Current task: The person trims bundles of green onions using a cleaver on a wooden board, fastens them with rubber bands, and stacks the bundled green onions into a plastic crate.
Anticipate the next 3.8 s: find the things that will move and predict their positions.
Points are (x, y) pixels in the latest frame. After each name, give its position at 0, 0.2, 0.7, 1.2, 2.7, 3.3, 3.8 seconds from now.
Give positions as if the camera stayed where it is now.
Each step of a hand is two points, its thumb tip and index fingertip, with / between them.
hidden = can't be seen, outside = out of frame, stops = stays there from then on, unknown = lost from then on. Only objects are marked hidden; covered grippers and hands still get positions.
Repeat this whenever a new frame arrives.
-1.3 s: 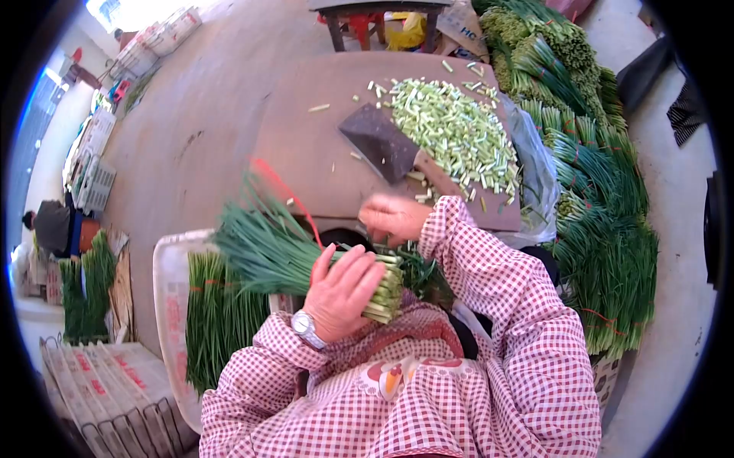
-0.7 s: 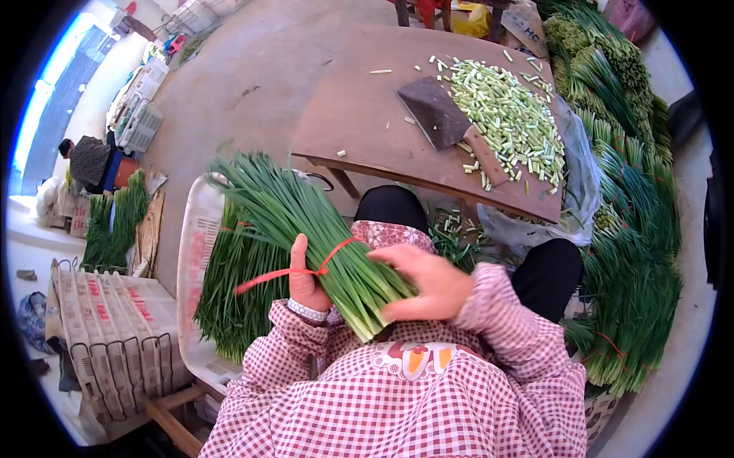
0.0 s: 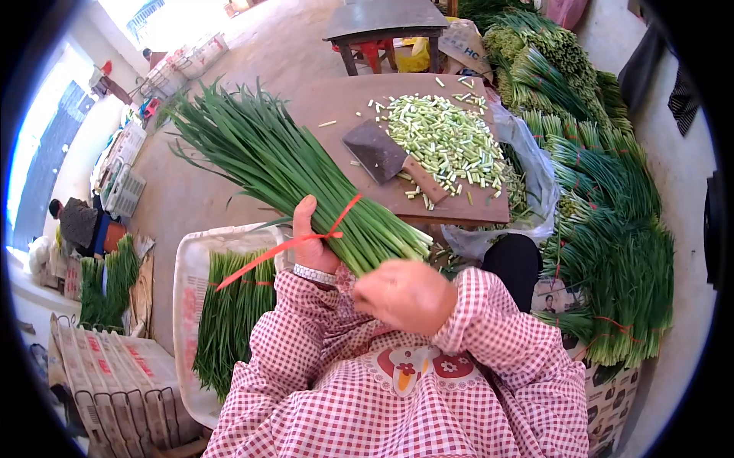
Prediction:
green onion bundle with red tie: (304, 183) (298, 182) (324, 201) (390, 173) (421, 155) (440, 212) (129, 269)
left hand: (304, 196)/(331, 187) (284, 186)/(322, 172) (292, 214)/(351, 185) (380, 256)/(410, 221) (374, 169)/(411, 155) (459, 323)/(394, 167) (175, 302)/(98, 265)
right hand: (360, 307)/(366, 296) (406, 345)/(405, 328) (417, 285)/(400, 268) (406, 202)/(413, 161) (468, 192)/(467, 160) (474, 220)/(477, 127) (221, 270)/(197, 200)

